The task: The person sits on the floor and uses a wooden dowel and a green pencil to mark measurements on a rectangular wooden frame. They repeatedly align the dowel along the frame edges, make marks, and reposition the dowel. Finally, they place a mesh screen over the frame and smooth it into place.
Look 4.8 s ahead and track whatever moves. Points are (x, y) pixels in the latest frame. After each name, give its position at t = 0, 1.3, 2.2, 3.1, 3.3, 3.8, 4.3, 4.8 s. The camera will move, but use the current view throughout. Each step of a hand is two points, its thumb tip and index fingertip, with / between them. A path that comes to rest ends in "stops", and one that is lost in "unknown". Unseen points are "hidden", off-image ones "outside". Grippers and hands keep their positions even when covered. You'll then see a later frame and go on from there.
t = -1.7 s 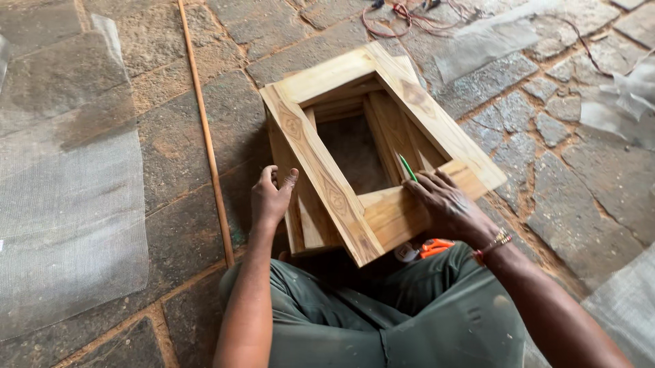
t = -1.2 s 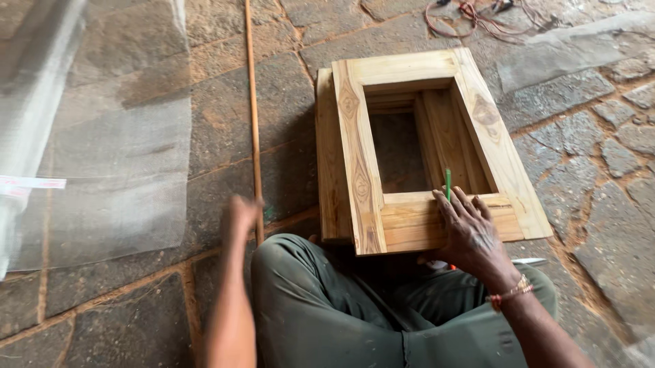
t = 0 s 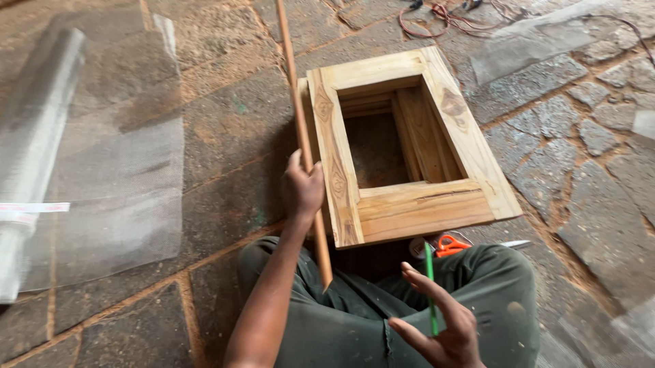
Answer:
long wooden dowel: (299, 112) (337, 129) (340, 136) (340, 108) stops
green pencil: (431, 288) (366, 228) (369, 205) (365, 207) stops
left hand: (316, 162)/(300, 149) (348, 155)/(335, 138) (348, 147)/(336, 130) (341, 135)/(334, 126) stops
right hand: (392, 320)/(413, 272) (350, 250)/(351, 221) (351, 223)/(356, 198) (354, 216)/(355, 199) (355, 218)/(355, 201) stops

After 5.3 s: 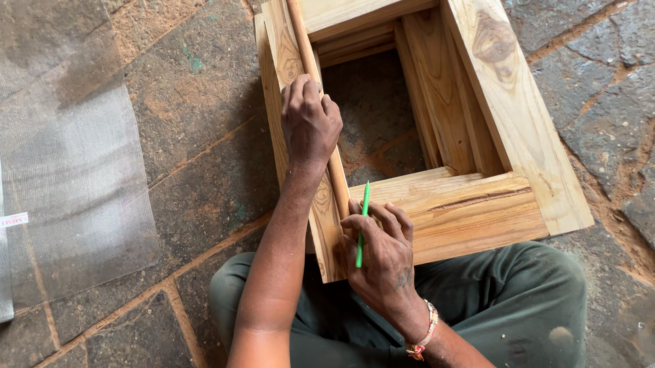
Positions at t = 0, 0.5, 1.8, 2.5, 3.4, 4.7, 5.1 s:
long wooden dowel: (309, 61) (309, 59) (320, 106) (310, 63) (318, 76) (369, 179) (367, 172)
green pencil: (362, 225) (363, 223) (370, 223) hidden (380, 229) (358, 230) (356, 208)
left hand: (323, 94)/(317, 89) (331, 95)/(320, 84) (346, 149)/(316, 79) (314, 93)/(313, 86) (351, 162)/(319, 78) (357, 157)/(324, 69) (354, 152)/(326, 70)
right hand: (349, 241)/(346, 222) (350, 239)/(346, 221) (348, 231)/(351, 223) (345, 232)/(347, 226) (359, 227)/(356, 203) (336, 230)/(336, 226) (344, 212)/(343, 208)

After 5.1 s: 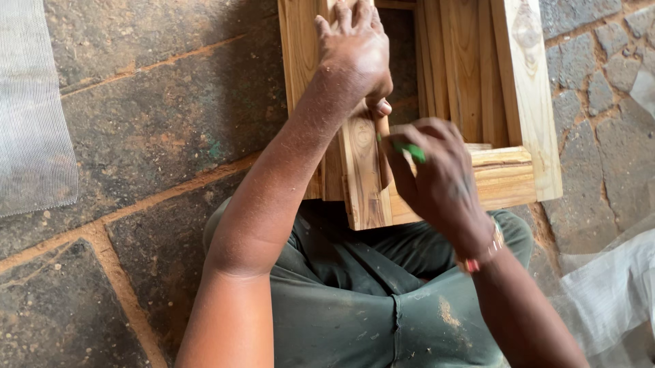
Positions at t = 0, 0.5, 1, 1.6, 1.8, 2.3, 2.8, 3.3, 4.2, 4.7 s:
long wooden dowel: (382, 123) outside (370, 4) (372, 47) (375, 39) (373, 44) (375, 44) (374, 39) (368, 12) (368, 8)
green pencil: (406, 148) (407, 144) (411, 159) (432, 69) (408, 66) (398, 64) (412, 86) (390, 78) outside outside
left hand: (375, 99)/outside (370, 90)/outside (374, 101)/(362, 4) (377, 110)/(322, 55) (384, 105)/(320, 63) (386, 144)/(318, 109) (388, 147)/(327, 108) (391, 147)/(329, 105) (387, 147)/(324, 112) (388, 147)/(325, 111)
right hand: (390, 152)/(390, 147) (385, 142)/(388, 140) (390, 156)/(390, 154) (412, 73)/(406, 69) (390, 79)/(381, 69) (378, 89)/(376, 80) (390, 98)/(388, 100) (377, 92)/(383, 97) outside outside

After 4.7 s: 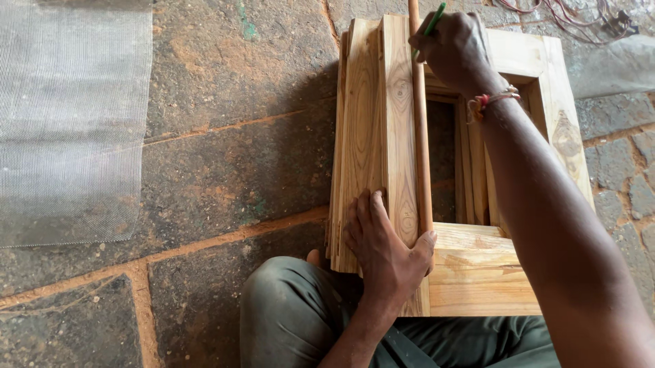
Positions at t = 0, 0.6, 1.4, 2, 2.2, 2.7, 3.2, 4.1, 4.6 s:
long wooden dowel: (421, 112) (422, 100) (510, 82) (570, 131) (567, 133) (565, 127) (537, 135) (541, 136) (538, 141)
green pencil: (430, 29) (465, 114) (530, 219) (576, 232) (570, 225) (570, 233) (563, 242) (567, 242) (572, 243)
left hand: (429, 234)/(370, 192) (430, 229)/(371, 186) (417, 208)/(364, 177) (328, 191)/(336, 153) (379, 200)/(365, 168) (534, 146)/(504, 131) (527, 137)/(510, 122) (532, 135)/(513, 118) (526, 135)/(511, 113)
right hand: (416, 30)/(417, 39) (444, 109)/(440, 110) (499, 215)/(511, 207) (548, 226)/(561, 225) (538, 223)/(553, 222) (540, 230)/(556, 225) (543, 235)/(550, 238) (545, 233)/(556, 230) (548, 231)/(560, 232)

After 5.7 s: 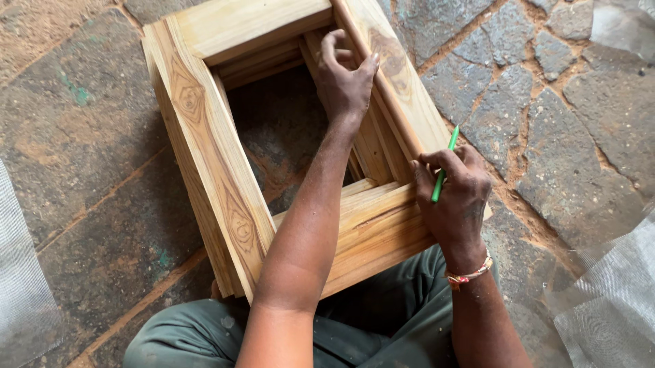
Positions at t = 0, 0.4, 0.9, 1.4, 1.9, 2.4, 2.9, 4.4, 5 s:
long wooden dowel: (374, 66) (372, 66) (366, 56) (356, 36) (355, 40) (359, 41) (358, 43) (380, 86) (382, 90)
green pencil: (445, 164) (442, 162) (443, 157) outside outside (382, 3) (400, 42) (479, 176) (462, 154)
left hand: (373, 57)/(351, 40) (397, 91)/(353, 48) (401, 123)/(353, 38) (404, 118)/(350, 35) (403, 119)/(355, 30) (403, 121)/(355, 34) (402, 120)/(355, 43) (401, 128)/(358, 48) (399, 128)/(359, 44)
right hand: (416, 163)/(425, 159) (415, 162)/(424, 159) (416, 162)/(426, 158) outside outside (369, 11)/(369, 15) (396, 58)/(396, 65) (449, 181)/(452, 180) (440, 163)/(442, 161)

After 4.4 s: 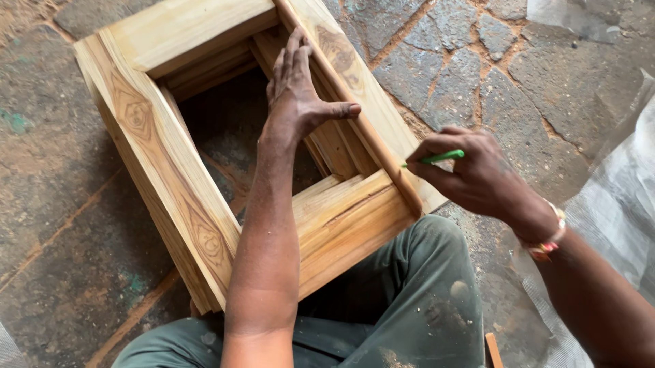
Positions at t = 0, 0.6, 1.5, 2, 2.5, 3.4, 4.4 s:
long wooden dowel: (334, 80) (337, 84) (275, 54) (385, 84) (447, 133) (383, 183) (368, 199)
green pencil: (434, 158) (417, 139) (499, 320) (445, 327) (380, 168) (397, 182) (405, 182)
left hand: (359, 120)/(308, 44) (358, 120)/(307, 40) (274, 168)/(264, 157) (279, 238)/(269, 221) (287, 239)/(273, 207) (289, 248)/(278, 249) (292, 272)/(281, 265)
right hand: (407, 167)/(411, 165) (398, 150)/(400, 147) (482, 305)/(488, 292) (416, 327)/(419, 314) (366, 183)/(363, 171) (373, 195)/(373, 182) (390, 207)/(383, 188)

